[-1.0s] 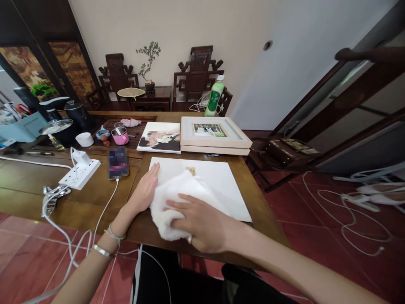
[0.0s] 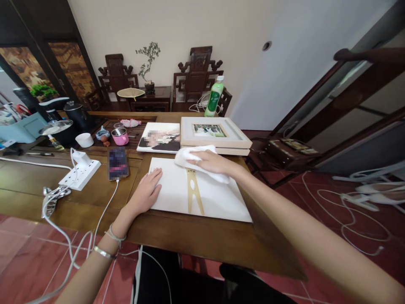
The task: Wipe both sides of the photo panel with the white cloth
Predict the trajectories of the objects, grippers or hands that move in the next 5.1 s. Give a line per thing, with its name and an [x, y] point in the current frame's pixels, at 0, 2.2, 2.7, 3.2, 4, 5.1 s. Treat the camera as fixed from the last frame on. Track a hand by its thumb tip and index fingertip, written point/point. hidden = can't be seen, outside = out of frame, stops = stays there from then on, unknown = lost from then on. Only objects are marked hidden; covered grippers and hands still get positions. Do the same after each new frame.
white cloth: [201, 161] [245, 221] [221, 164] [217, 164] [210, 165] [200, 164]
right hand: [188, 160]/[185, 159] [263, 255]/[242, 250] [214, 169]/[208, 163] unknown

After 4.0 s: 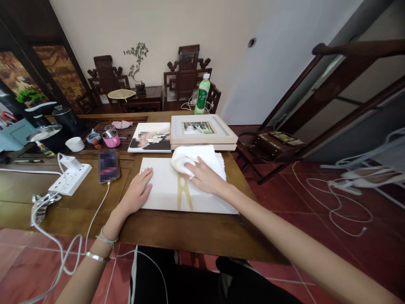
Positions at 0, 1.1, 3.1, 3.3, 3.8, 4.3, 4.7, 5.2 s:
white cloth: [197, 162] [188, 162] [218, 167] [206, 165] [185, 179] [181, 181] [178, 159] [179, 208]
right hand: [191, 176]/[181, 173] [183, 174]/[172, 170] [206, 162]/[203, 159] [194, 167]/[188, 166] [179, 201]/[167, 194] [178, 192]/[170, 191] [171, 172]/[163, 168] [184, 241]/[167, 239]

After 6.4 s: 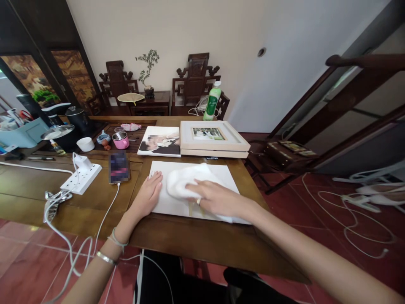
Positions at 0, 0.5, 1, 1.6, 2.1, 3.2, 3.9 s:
white cloth: [195, 185] [173, 164] [226, 173] [237, 200] hidden [223, 169] [239, 210]
right hand: [195, 198]/[187, 198] [160, 166]/[160, 169] [216, 174]/[211, 175] [233, 221]/[233, 218] unknown

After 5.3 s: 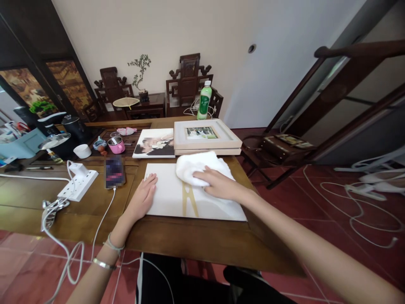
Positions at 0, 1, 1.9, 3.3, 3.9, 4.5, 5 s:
white cloth: [202, 170] [194, 186] hidden [186, 167] [198, 191] [173, 188] [192, 185]
right hand: [209, 186]/[191, 181] [207, 211]/[184, 205] unknown

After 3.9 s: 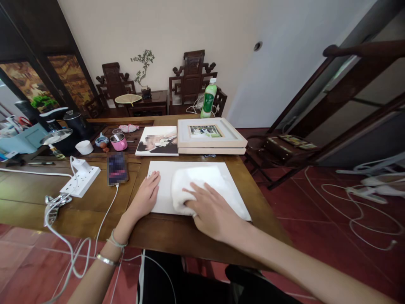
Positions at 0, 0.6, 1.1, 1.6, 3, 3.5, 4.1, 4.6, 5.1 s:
white cloth: [202, 190] [177, 186] [197, 183] [169, 162] [228, 177] [223, 171] [238, 204] [217, 167] [242, 227]
left hand: [158, 187]/[163, 176] [149, 180]/[157, 166] [159, 188]/[163, 176] stops
right hand: [199, 215]/[182, 207] [163, 216]/[157, 209] [201, 208]/[185, 203] [162, 168]/[156, 172] [228, 189]/[214, 185] [222, 178]/[208, 177] [250, 226]/[227, 221] [215, 181]/[203, 180] [260, 252]/[237, 248]

